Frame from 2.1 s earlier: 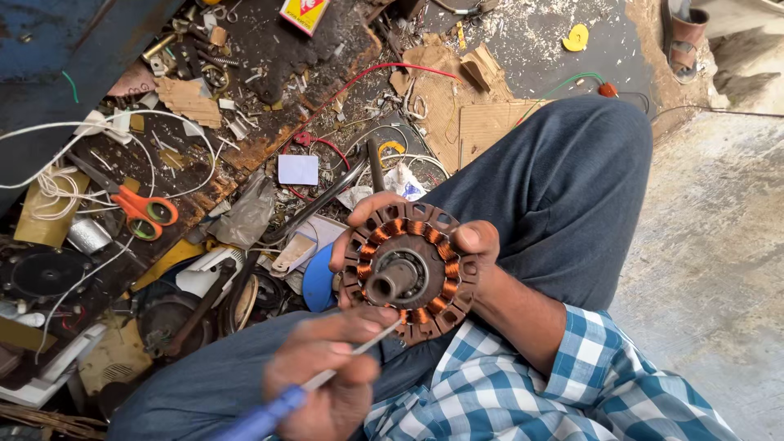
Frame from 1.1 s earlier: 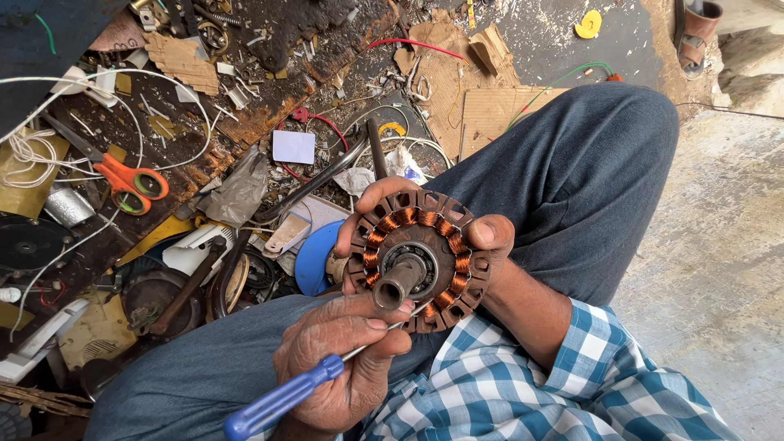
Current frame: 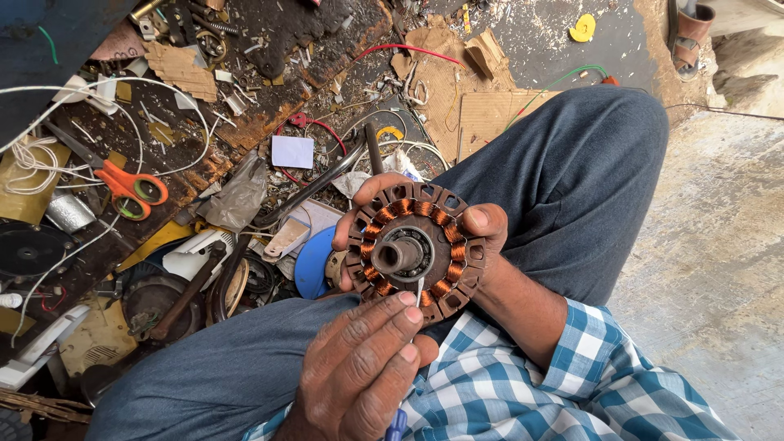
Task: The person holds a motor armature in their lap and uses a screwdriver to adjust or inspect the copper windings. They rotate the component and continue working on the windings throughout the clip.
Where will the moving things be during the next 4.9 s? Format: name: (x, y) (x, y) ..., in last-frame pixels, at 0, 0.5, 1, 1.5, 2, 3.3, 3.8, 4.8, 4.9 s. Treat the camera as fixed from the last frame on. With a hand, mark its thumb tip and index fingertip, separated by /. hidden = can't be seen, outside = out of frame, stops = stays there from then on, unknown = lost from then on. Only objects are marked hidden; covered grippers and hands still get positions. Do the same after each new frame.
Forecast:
motor armature with copper windings: (414, 252) (413, 245) (405, 246) (405, 243) (408, 239) (406, 232) (414, 240) stops
blue-handled screwdriver: (399, 416) (395, 411) (350, 315) (310, 376) (320, 404) (385, 400) (264, 328) (303, 293) (302, 293)
left hand: (438, 349)/(415, 343) (423, 338)/(402, 337) (370, 295)/(367, 275) (343, 324)/(347, 293) (372, 400)/(375, 328) (413, 312)/(400, 296) (340, 303)/(320, 295) (366, 291)/(354, 280) (365, 294)/(353, 283)
right hand: (474, 215)/(362, 198) (474, 203)/(360, 188) (457, 225)/(358, 182) (465, 199)/(359, 187) (474, 205)/(366, 175) (459, 200)/(376, 172) (476, 187)/(361, 190) (474, 193)/(360, 193) (474, 193)/(360, 193)

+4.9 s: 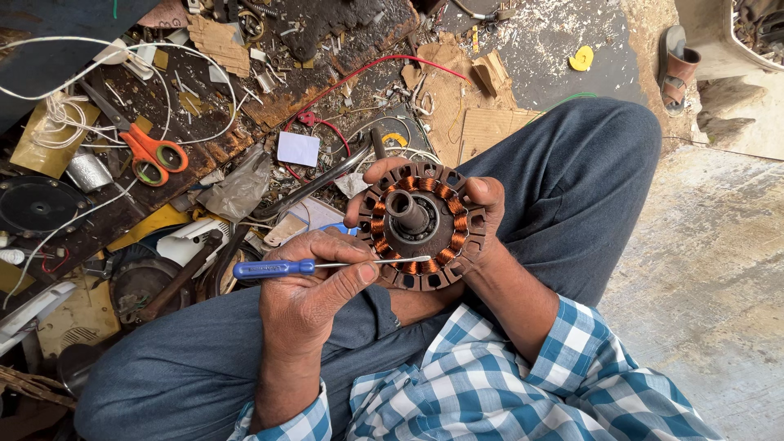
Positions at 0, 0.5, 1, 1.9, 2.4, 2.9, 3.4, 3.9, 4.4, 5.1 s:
motor armature with copper windings: (421, 225) (420, 225) (416, 228) (414, 232) (414, 232) (411, 220) (407, 219) (408, 213) (405, 211) (393, 211)
blue-handled screwdriver: (310, 266) (305, 264) (312, 261) (306, 253) (299, 251) (352, 335) (378, 273) (378, 267) (376, 278) (338, 243)
left hand: (370, 272)/(359, 260) (366, 263)/(353, 253) (372, 268)/(364, 259) (362, 268)/(352, 257) (354, 271)/(348, 260) (402, 291)/(397, 263) (399, 263)/(388, 247) (388, 258)/(380, 240) (389, 257)/(382, 223) (346, 223)/(337, 208)
right hand: (479, 181)/(373, 176) (476, 184)/(372, 177) (474, 188)/(369, 180) (466, 200)/(366, 186) (465, 199)/(364, 189) (462, 180)/(365, 165) (449, 181)/(363, 168) (455, 167)/(368, 167) (450, 171)/(362, 167) (433, 157)/(369, 168)

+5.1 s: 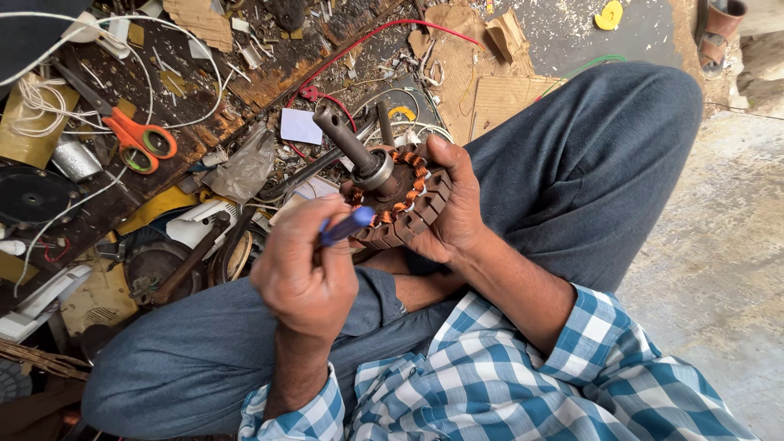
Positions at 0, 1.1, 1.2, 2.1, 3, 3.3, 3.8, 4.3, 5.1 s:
motor armature with copper windings: (394, 196) (410, 184) (411, 184) (413, 186) (409, 184) (410, 186) (409, 187) (410, 187) (419, 206)
blue-handled screwdriver: (333, 234) (340, 311) (350, 312) (308, 298) (364, 318) (359, 318) (346, 319) (339, 314) (311, 334)
left hand: (342, 212)/(330, 197) (390, 248)/(376, 243) (395, 250)/(382, 247) (370, 251)/(357, 243) (393, 250)/(384, 246) (392, 252)/(381, 248) (388, 253)/(374, 251) (390, 254)/(373, 247) (387, 287)/(372, 284)
right hand: (437, 136)/(369, 150) (465, 138)/(387, 141) (466, 140)/(392, 140) (470, 142)/(394, 137) (469, 145)/(384, 135) (466, 144)/(392, 134) (467, 144)/(391, 134) (472, 144)/(392, 135) (490, 176)/(383, 153)

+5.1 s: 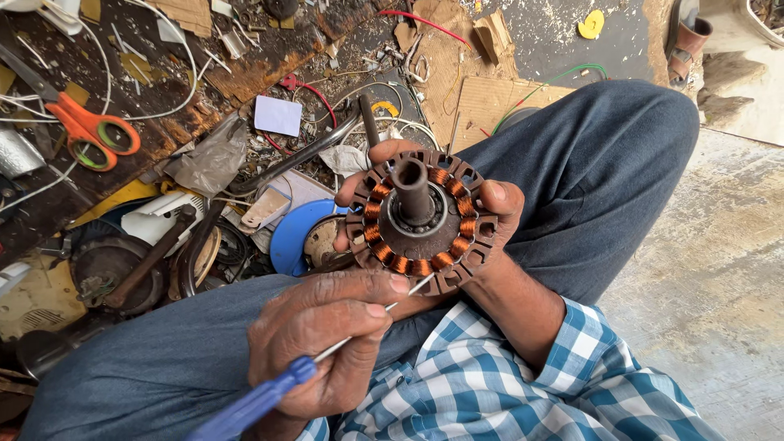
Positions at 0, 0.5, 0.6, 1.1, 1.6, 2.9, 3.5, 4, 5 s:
blue-handled screwdriver: (304, 366) (344, 378) (306, 368) (326, 403) (337, 412) (359, 400) (317, 338) (309, 285) (324, 373)
left hand: (386, 312)/(371, 309) (400, 293)/(392, 294) (387, 289)/(375, 290) (396, 333)/(385, 334) (406, 334)/(393, 335) (426, 335)/(417, 325) (396, 285)/(373, 271) (382, 265)/(368, 259) (411, 317)/(389, 298)
right hand: (495, 194)/(380, 162) (488, 168)/(406, 160) (492, 182)/(389, 159) (497, 196)/(379, 153) (494, 197)/(382, 155) (502, 169)/(371, 151) (466, 182)/(377, 151) (462, 186)/(374, 159) (490, 208)/(371, 167)

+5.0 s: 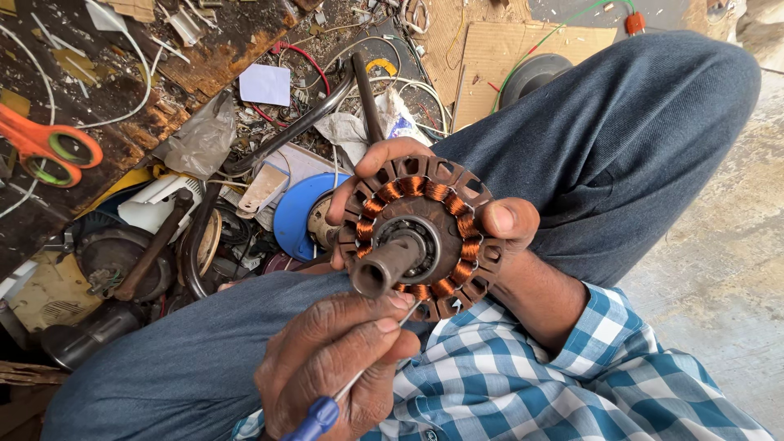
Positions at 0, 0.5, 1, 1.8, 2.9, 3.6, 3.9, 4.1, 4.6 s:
motor armature with copper windings: (419, 238) (416, 229) (417, 229) (414, 234) (506, 304) (493, 290) (495, 287) (483, 269) (503, 271)
blue-handled screwdriver: (325, 410) (317, 389) (302, 390) (366, 342) (484, 376) (470, 361) (467, 351) (449, 308) (441, 248)
left hand: (416, 337)/(390, 321) (404, 322)/(378, 308) (397, 337)/(373, 319) (407, 293)/(395, 268) (513, 346)/(500, 338) (500, 329)/(492, 313) (490, 329)/(482, 319) (461, 305)/(462, 296) (471, 254)/(463, 253)
right hand: (501, 212)/(363, 168) (488, 199)/(360, 163) (492, 201)/(363, 163) (485, 208)/(364, 169) (563, 275)/(470, 256) (548, 263)/(457, 240) (550, 260)/(462, 240) (530, 245)/(454, 232) (551, 243)/(477, 220)

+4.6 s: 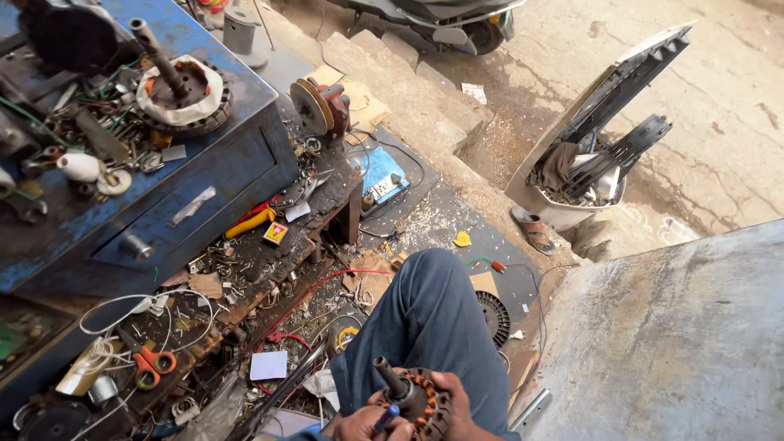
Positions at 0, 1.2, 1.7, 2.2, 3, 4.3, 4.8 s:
motor armature with copper windings: (416, 404) (451, 406) (451, 410) (445, 419) (457, 420) outside (470, 437)
blue-handled screwdriver: (385, 420) (406, 405) (403, 412) (388, 401) (408, 394) (427, 420) (430, 434)
left hand: (409, 419)/(405, 421) (435, 422)/(433, 421) (435, 429)/(432, 430) (427, 425)/(427, 427) (436, 422)/(431, 427) (445, 439)/outside outside
right hand: (434, 369)/(386, 370) (475, 371)/(428, 383) (476, 375)/(425, 384) (466, 380)/(422, 406) (476, 378)/(442, 385) (484, 409)/(449, 427) (490, 407)/outside

